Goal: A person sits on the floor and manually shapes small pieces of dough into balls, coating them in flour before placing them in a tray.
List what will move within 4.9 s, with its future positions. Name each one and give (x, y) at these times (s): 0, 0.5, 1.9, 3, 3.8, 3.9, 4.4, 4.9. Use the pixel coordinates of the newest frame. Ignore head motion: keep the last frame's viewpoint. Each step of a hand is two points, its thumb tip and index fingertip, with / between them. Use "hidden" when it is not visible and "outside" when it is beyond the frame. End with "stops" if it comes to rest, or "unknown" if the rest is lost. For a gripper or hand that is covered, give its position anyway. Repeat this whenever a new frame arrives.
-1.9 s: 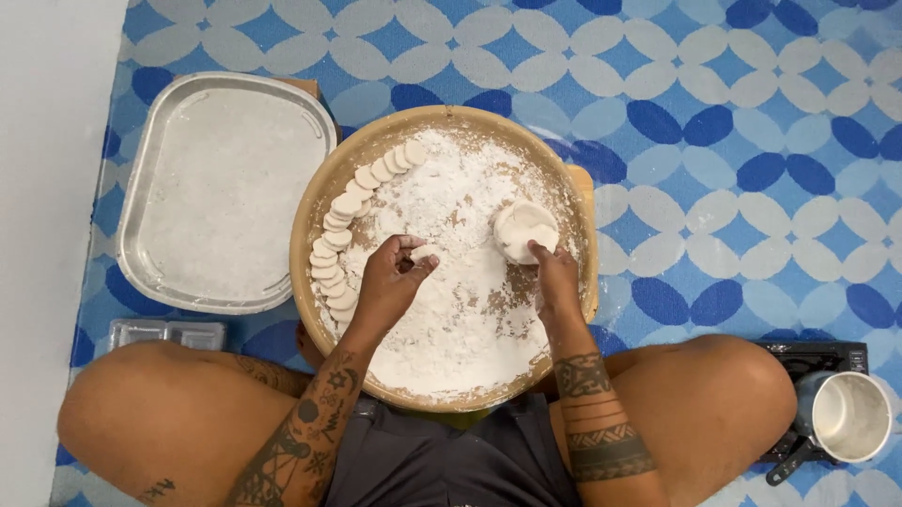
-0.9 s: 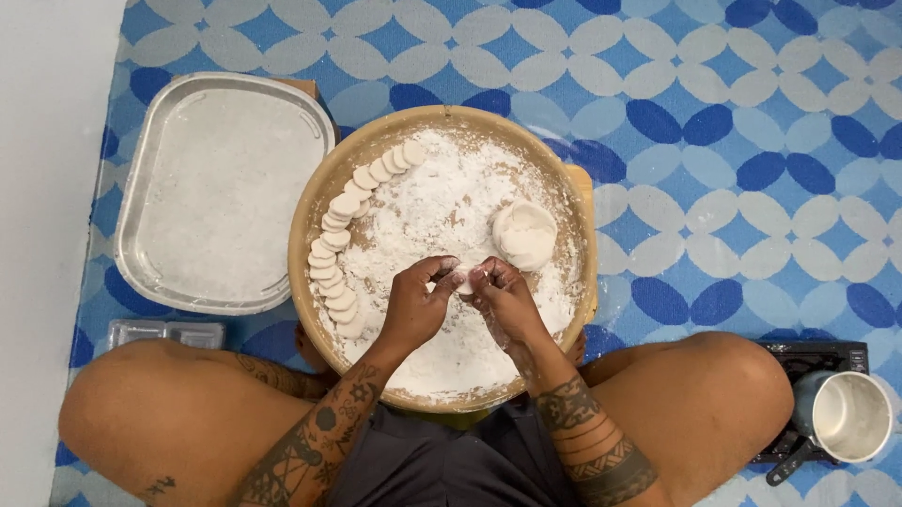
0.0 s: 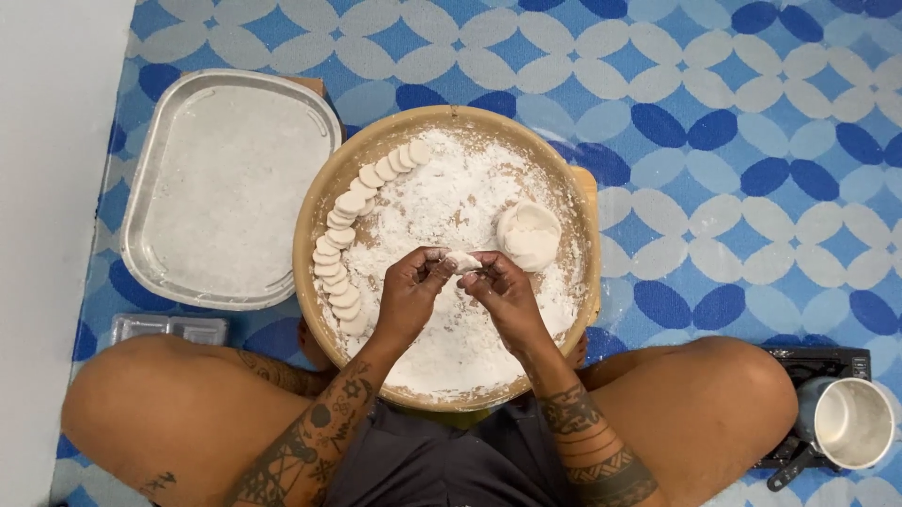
left hand: (450, 262)/(451, 257) (456, 267)/(456, 261) (459, 273)/(457, 267) (459, 275)/(460, 263) (462, 277)/(464, 266) (463, 272)/(461, 250) (451, 266)/(459, 248) (463, 282)/(462, 255)
right hand: (466, 278)/(468, 260) (470, 269)/(471, 263) (471, 270)/(470, 268) (476, 264)/(469, 260) (478, 269)/(474, 263) (488, 261)/(482, 254) (465, 274)/(464, 259) (472, 268)/(469, 262)

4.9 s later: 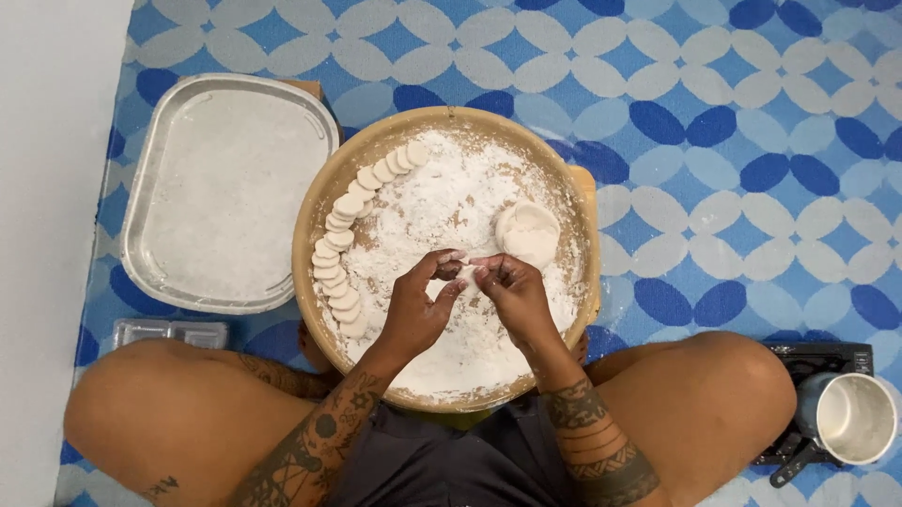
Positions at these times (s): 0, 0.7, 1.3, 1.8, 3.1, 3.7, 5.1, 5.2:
left hand: (464, 282)/(463, 254) (457, 275)/(461, 254) (454, 277)/(455, 276) (462, 279)/(458, 256) (453, 283)/(461, 278) (467, 283)/(465, 252) (466, 281)/(471, 259) (468, 282)/(474, 261)
right hand: (473, 267)/(469, 261) (472, 275)/(467, 265) (472, 274)/(470, 261) (475, 264)/(471, 254) (462, 281)/(465, 268) (474, 275)/(479, 260) (489, 265)/(480, 276) (488, 266)/(479, 277)

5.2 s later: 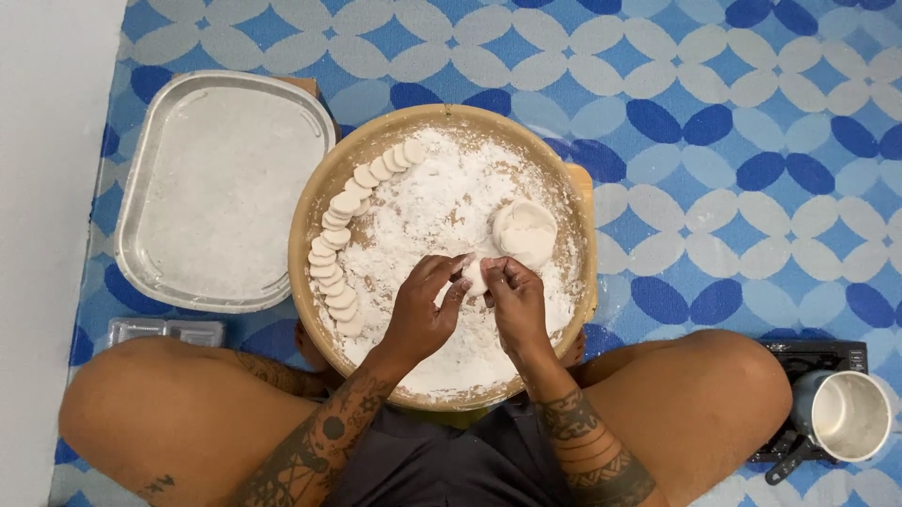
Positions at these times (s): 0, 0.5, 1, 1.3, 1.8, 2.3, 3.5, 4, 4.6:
left hand: (466, 279)/(471, 259) (461, 280)/(458, 279) (454, 271)/(460, 261) (449, 266)/(462, 257) (453, 270)/(456, 247) (460, 285)/(460, 274) (465, 278)/(463, 262) (460, 279)/(458, 258) (456, 274)/(456, 250)
right hand: (486, 264)/(477, 275) (475, 269)/(468, 277) (466, 282)/(470, 248) (461, 277)/(457, 256) (467, 272)/(470, 256) (473, 273)/(469, 274) (472, 264)/(469, 256) (474, 267)/(473, 273) (472, 268)/(471, 253)

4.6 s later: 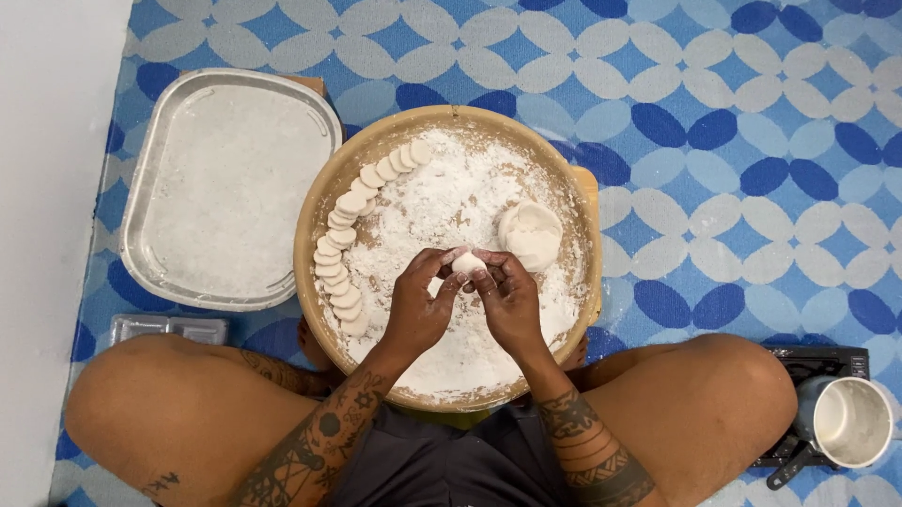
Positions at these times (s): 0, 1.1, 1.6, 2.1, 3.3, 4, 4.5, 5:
small flattened dough disc: (468, 263) (471, 271) (370, 192) (230, 90) (467, 229) (488, 210) (475, 218) (489, 211)
left hand: (462, 275)/(462, 251) (462, 280)/(464, 268) (386, 193)/(385, 195) (230, 85)/(231, 65) (473, 231)/(468, 215) (482, 222)/(470, 201) (460, 222)/(455, 203) (485, 215)/(489, 219)
right hand: (478, 269)/(476, 254) (479, 275)/(477, 260) (480, 385)/(484, 340) unknown

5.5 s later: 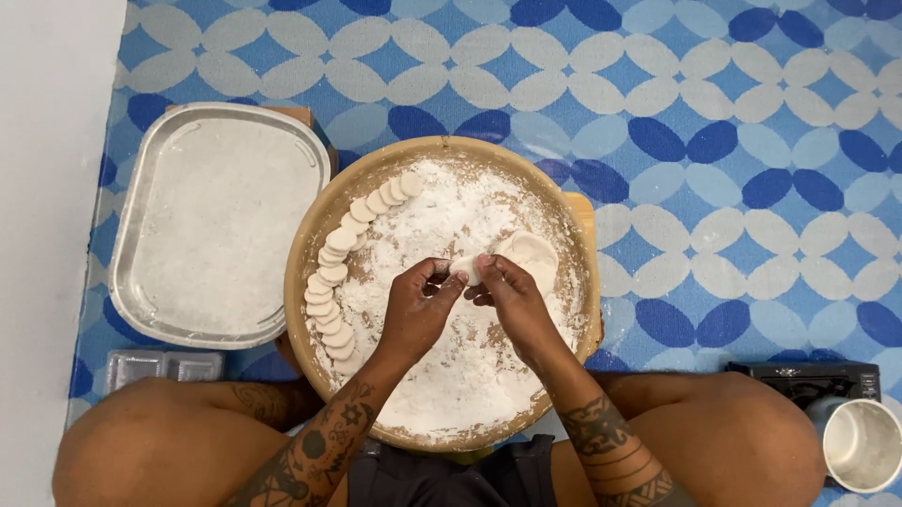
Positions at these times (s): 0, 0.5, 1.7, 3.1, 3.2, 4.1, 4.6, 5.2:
left hand: (466, 274)/(466, 274) (458, 270)/(457, 267) (453, 274)/(458, 268) (470, 280)/(444, 238) (464, 277)/(439, 238) (457, 270)/(455, 264) (464, 275)/(462, 272) (451, 269)/(453, 269)
right hand: (480, 259)/(467, 272) (478, 262)/(464, 265) (472, 267)/(465, 269) (483, 258)/(479, 254) (475, 262)/(471, 251) (469, 267)/(469, 267) (473, 268)/(467, 267) (463, 274)/(465, 277)

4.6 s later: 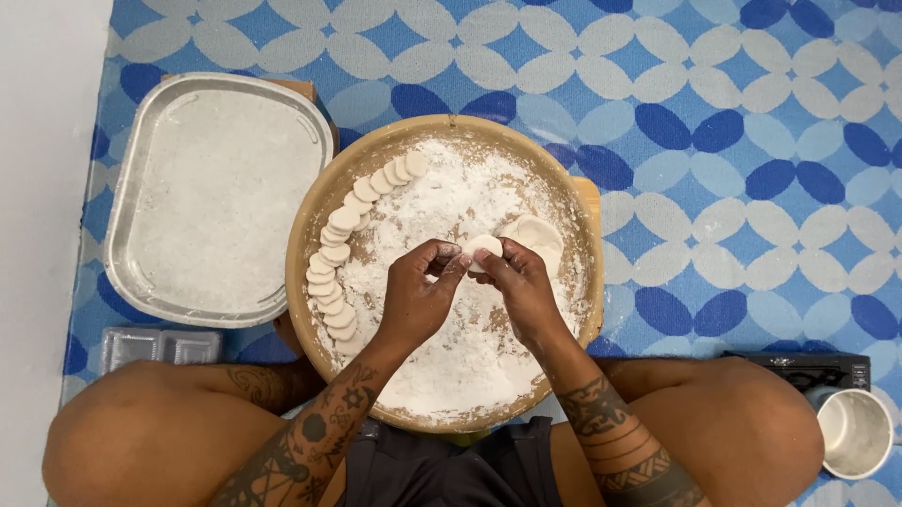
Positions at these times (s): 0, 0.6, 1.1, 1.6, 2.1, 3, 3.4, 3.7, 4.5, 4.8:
small flattened dough disc: (482, 251) (472, 255) (467, 255) (443, 263) (344, 218) (345, 218) (344, 220) hidden hidden hidden
small pinched lump of dough: hidden hidden hidden hidden hidden hidden hidden hidden (527, 268) (509, 273)
left hand: (470, 259)/(467, 257) (456, 253)/(458, 254) (468, 263)/(466, 253) (433, 272)/(433, 263) (345, 222)/(335, 218) (343, 217)/(336, 212) (340, 221)/(337, 215) (363, 315)/(367, 313) (385, 326)/(381, 308) (427, 318)/(422, 292)
right hand: (478, 253)/(472, 251) (468, 259)/(469, 262) (482, 244)/(477, 248) (471, 262)/(469, 265) (500, 268)/(500, 262) (512, 282)/(526, 259) (514, 281)/(526, 258) (514, 284)/(528, 258) (515, 284)/(536, 247) (494, 291)/(507, 264)

